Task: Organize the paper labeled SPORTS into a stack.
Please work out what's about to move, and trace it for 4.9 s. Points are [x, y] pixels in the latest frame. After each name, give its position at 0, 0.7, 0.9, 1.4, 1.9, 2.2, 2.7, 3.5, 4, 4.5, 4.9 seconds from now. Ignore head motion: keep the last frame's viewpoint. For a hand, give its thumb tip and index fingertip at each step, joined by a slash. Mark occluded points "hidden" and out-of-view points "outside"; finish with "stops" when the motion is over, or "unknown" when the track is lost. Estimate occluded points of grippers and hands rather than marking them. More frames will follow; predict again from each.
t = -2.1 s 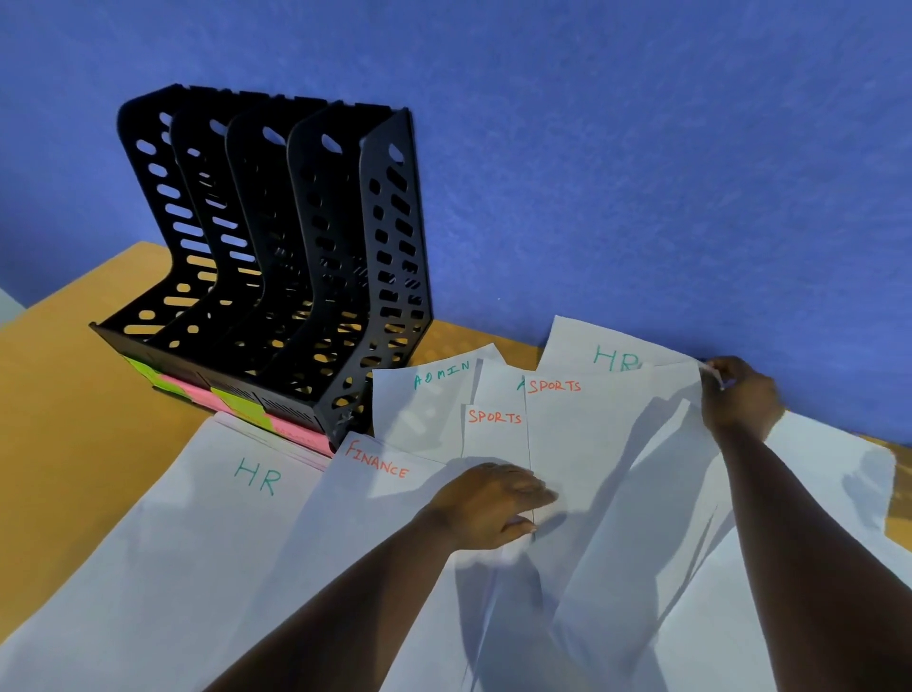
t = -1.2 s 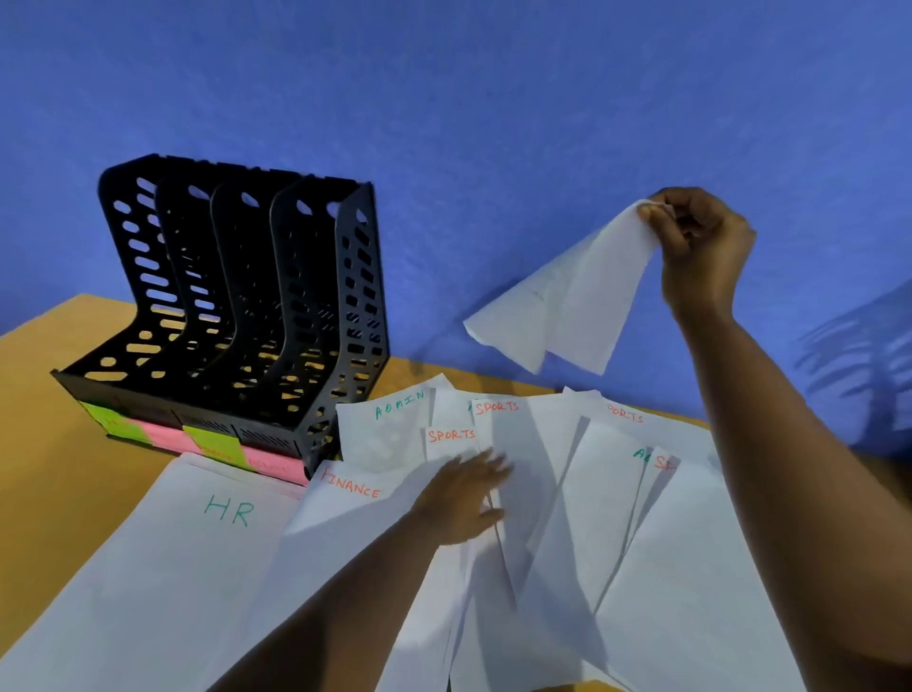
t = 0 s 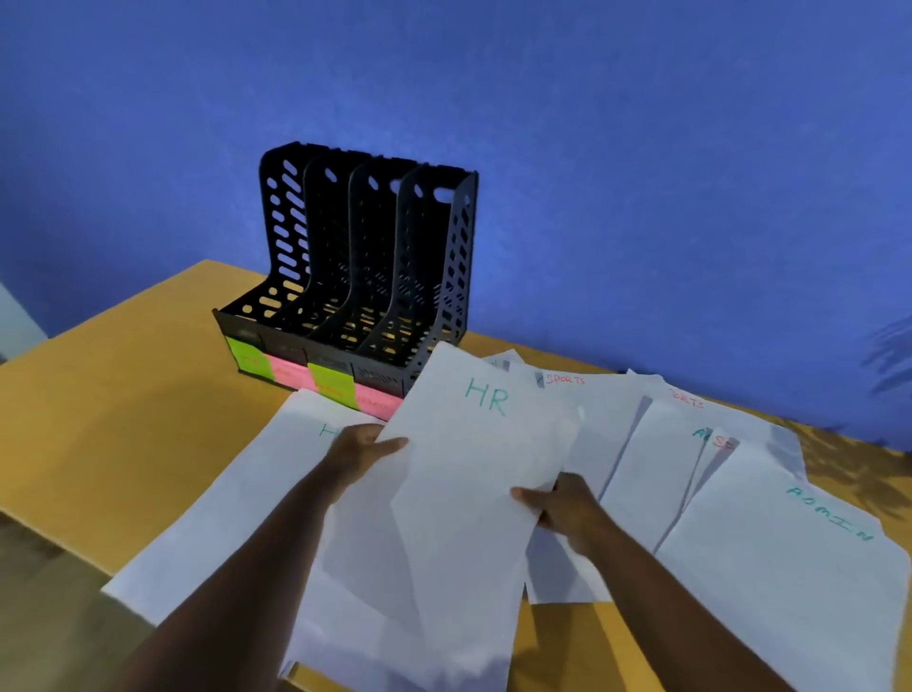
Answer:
white paper labeled HR: [449, 507] [271, 528] [269, 525] [280, 482] stops
stack of papers labeled SPORTS: [529, 435] [529, 435] [529, 435] [529, 435] [529, 435] [555, 459] [511, 447] [502, 500] [503, 478] [521, 502] [513, 507]
white paper labeled SPORTS: [601, 414] [601, 414] [601, 414] [601, 414] [601, 414] [601, 414] [601, 414] [603, 432] [548, 462] hidden hidden
left hand: [405, 443]/[400, 451] [205, 476]/[201, 473] [209, 466]/[199, 467] [258, 458]/[243, 427] [524, 552]/[542, 522] [513, 549]/[526, 527] [469, 428]/[498, 438] [470, 480]/[467, 474] [480, 468]/[475, 470] [480, 484]/[470, 479] [463, 471]/[456, 468]
right hand: [514, 504]/[521, 497] [474, 537]/[467, 546] [473, 534]/[467, 548] [543, 503]/[538, 488] [530, 627]/[536, 558] [585, 528]/[585, 512] [550, 500]/[568, 533] [585, 499]/[584, 479] [478, 517]/[475, 517] [656, 514]/[700, 496] [582, 481]/[578, 459]

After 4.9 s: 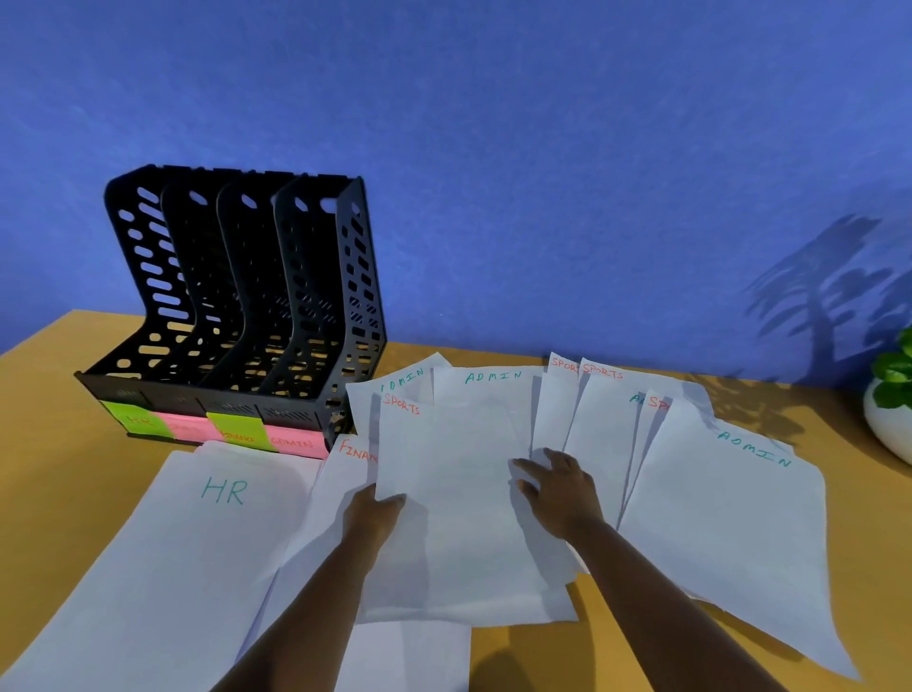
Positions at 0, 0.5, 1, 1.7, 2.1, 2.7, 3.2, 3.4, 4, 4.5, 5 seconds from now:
stack of papers labeled SPORTS: [463, 514] [457, 524] [460, 522] [460, 517] [459, 518] [452, 520] [435, 530] [435, 526] [445, 515] stops
white paper labeled SPORTS: [556, 402] [556, 402] [556, 402] [556, 402] [556, 402] [521, 377] [483, 385] [499, 446] stops
white paper labeled ADMIN: [601, 442] [601, 442] [601, 442] [601, 442] [607, 440] [569, 450] [490, 466] [523, 442] [584, 288] [634, 472] [649, 481]
left hand: [400, 494]/[395, 491] [386, 500]/[386, 500] [385, 501]/[387, 503] [385, 502]/[389, 502] [385, 498]/[387, 501] [391, 497]/[389, 490] [405, 489]/[414, 481] [406, 492]/[415, 484] [401, 493]/[418, 487] [406, 489]/[421, 484] [412, 485]/[412, 475]
right hand: [520, 477]/[514, 455] [508, 453]/[532, 443] [503, 442]/[527, 425] [544, 431]/[556, 425] [555, 440]/[560, 440] [527, 410]/[532, 413] [469, 462]/[477, 450] [513, 378]/[516, 370] [608, 320]/[590, 315] [542, 454]/[545, 447] [495, 496]/[499, 465]

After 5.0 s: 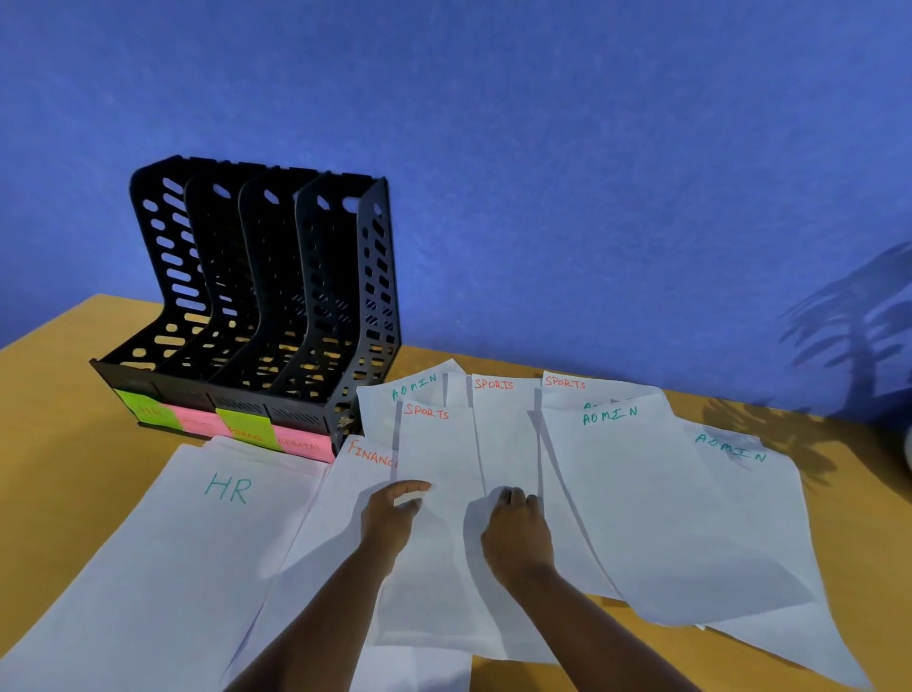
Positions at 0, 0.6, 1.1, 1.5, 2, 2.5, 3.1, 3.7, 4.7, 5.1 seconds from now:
stack of papers labeled SPORTS: [445, 528] [462, 531] [465, 526] [409, 596] [401, 556] [439, 535] [469, 515] [423, 351] [481, 516] [482, 517]
white paper labeled SPORTS: [510, 457] [477, 503] [465, 511] hidden hidden hidden hidden hidden hidden hidden
stack of papers labeled ADMIN: [570, 535] [570, 535] [562, 494] [500, 514] [489, 526] [553, 491] [650, 533] [567, 492] hidden hidden
left hand: [416, 496]/[417, 485] [428, 507]/[413, 478] [411, 510]/[422, 475] [430, 501]/[420, 490] [436, 491]/[433, 495] [422, 495]/[420, 492] [402, 488]/[391, 465] [355, 396]/[334, 371] [390, 496]/[391, 481] [393, 495]/[394, 480]
right hand: [502, 514]/[508, 481] [486, 508]/[481, 496] [527, 514]/[520, 495] [453, 514]/[448, 525] [514, 531]/[575, 496] [618, 473]/[633, 470] [712, 540]/[736, 531] [633, 510]/[643, 499] [616, 497]/[646, 499] [626, 502]/[633, 494]

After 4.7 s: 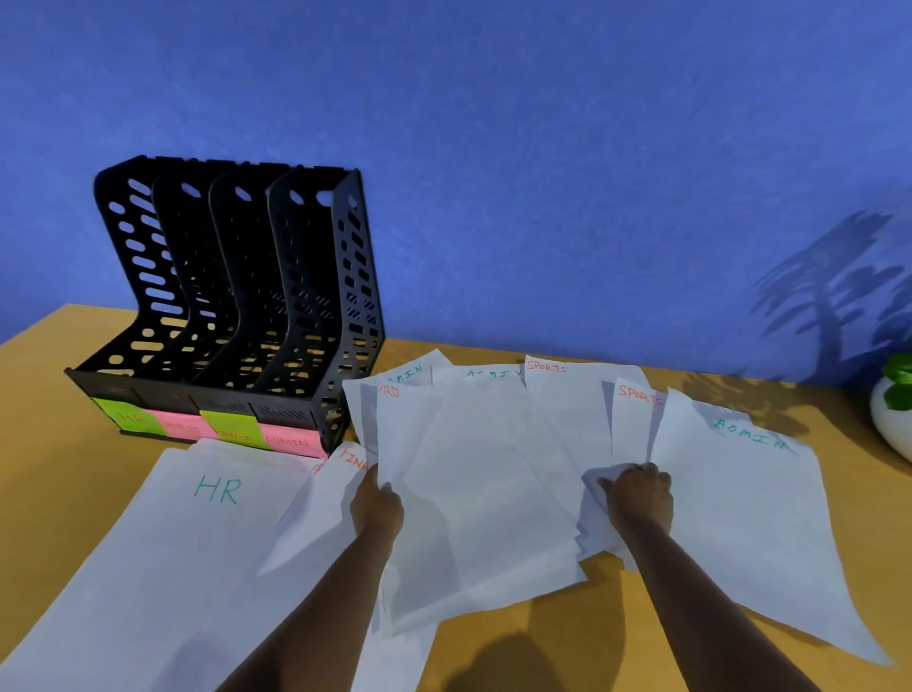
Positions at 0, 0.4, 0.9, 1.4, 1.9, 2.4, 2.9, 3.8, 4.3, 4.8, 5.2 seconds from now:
stack of papers labeled SPORTS: [473, 499] [470, 499] [440, 499] [456, 505] [482, 497] [471, 496] [466, 493] [470, 490] [479, 485] [475, 471] [518, 380]
white paper labeled SPORTS: [636, 435] [634, 435] [534, 448] [497, 507] [499, 506] [485, 505] [478, 501] [477, 501] hidden hidden hidden
white paper labeled SPORTS: [577, 421] [577, 421] [577, 421] [577, 421] [577, 421] [598, 434] [599, 432] [606, 435] [479, 474] [464, 458] hidden
white paper labeled ADMIN: [752, 514] [752, 514] [656, 488] [656, 480] [744, 504] [759, 508] stops
left hand: [382, 486]/[382, 472] [385, 485]/[385, 471] [387, 472]/[388, 471] [414, 478]/[403, 471] [395, 476]/[389, 471] [401, 481]/[382, 472] [383, 478]/[375, 467] [381, 477]/[378, 470] [383, 463]/[383, 469] [411, 456]/[405, 449] [465, 404]/[453, 381]
right hand: [603, 472]/[632, 472] [613, 476]/[620, 468] [500, 460]/[507, 450] [459, 460]/[452, 461] [635, 495]/[661, 465] [565, 496]/[579, 446] [562, 489]/[597, 444] [616, 421]/[618, 424] [453, 493]/[443, 475] [515, 449]/[553, 417] [570, 397]/[582, 400]

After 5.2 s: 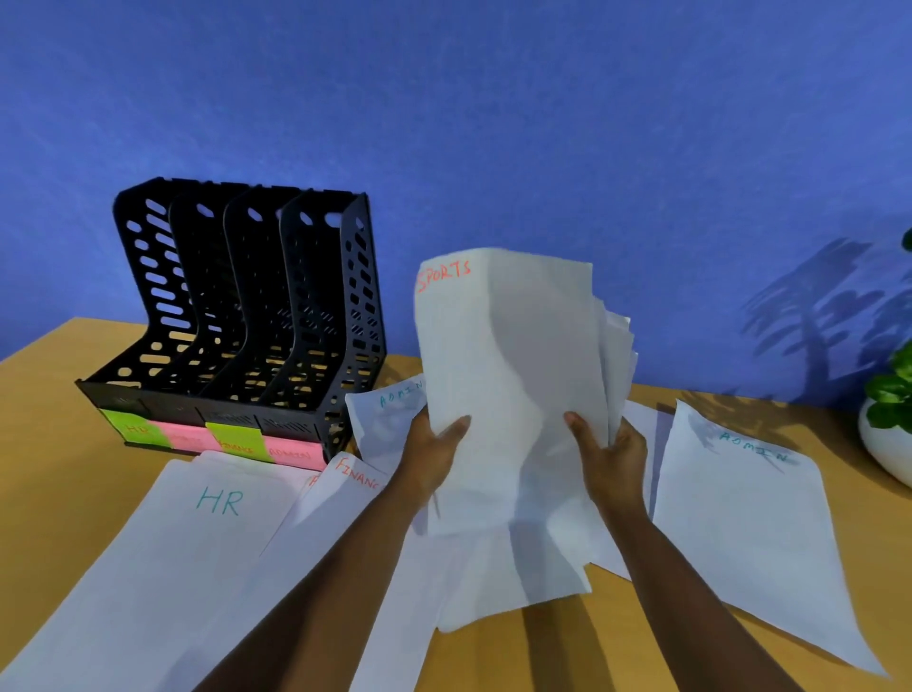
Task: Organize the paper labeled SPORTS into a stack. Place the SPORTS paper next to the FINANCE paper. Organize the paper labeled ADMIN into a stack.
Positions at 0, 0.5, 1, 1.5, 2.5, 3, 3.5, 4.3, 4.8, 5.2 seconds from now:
stack of papers labeled SPORTS: [516, 392] [516, 416] [524, 400] [446, 601] [377, 608] [386, 645] stops
stack of papers labeled ADMIN: hidden hidden hidden [479, 426] [495, 445] [560, 383] [481, 477] [452, 505] [438, 509] [458, 501]
white paper labeled ADMIN: [482, 388] [482, 388] [482, 388] [482, 388] [482, 388] [482, 388] [482, 388] [482, 388] [491, 414] [483, 288]
left hand: [465, 418]/[453, 396] [465, 408]/[452, 393] [467, 379]/[465, 367] [420, 508]/[415, 508] [358, 512]/[352, 516] [345, 501]/[332, 498] [419, 457]/[429, 462] [393, 507]/[391, 508] stops
right hand: [566, 412]/[577, 416] [557, 438]/[579, 417] [586, 390]/[597, 377] [535, 549]/[541, 560] [533, 493]/[576, 469] [634, 382]/[670, 358] [543, 512]/[556, 511] [538, 503]/[556, 525] [510, 413]/[512, 392] [530, 340]/[547, 291]

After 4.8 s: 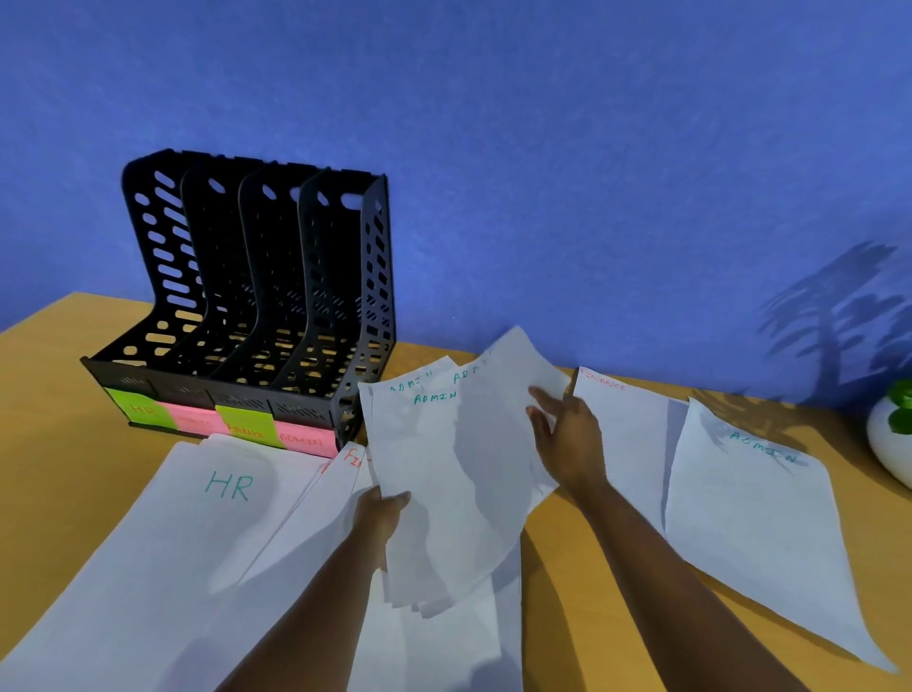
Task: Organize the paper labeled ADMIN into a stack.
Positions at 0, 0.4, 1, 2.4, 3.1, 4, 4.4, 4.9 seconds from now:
stack of papers labeled ADMIN: [449, 499] [470, 492] [466, 494] [466, 488] [456, 512] [459, 494] [461, 492] [426, 491]
white paper labeled ADMIN: [399, 388] [399, 388] [399, 388] [440, 362] [547, 387] [465, 497] [462, 497] [428, 497]
white paper labeled ADMIN: [506, 407] [508, 278] [467, 488] [459, 488] [451, 513] hidden hidden hidden
white paper labeled ADMIN: [760, 517] [760, 517] [760, 517] [760, 517] [760, 517] [769, 524] [761, 527] [539, 473]
left hand: [409, 502]/[405, 501] [407, 495]/[402, 501] [409, 464]/[407, 487] [419, 501]/[404, 498] [393, 472]/[387, 495] [413, 498]/[401, 503] [413, 505]/[402, 507] [375, 462]/[404, 468]
right hand: [530, 406]/[531, 385] [561, 333]/[581, 284] [519, 522]/[533, 500] [553, 405]/[551, 404] [634, 386]/[619, 386] [687, 545]/[686, 537] [675, 528]/[670, 534] [479, 579]/[478, 544]

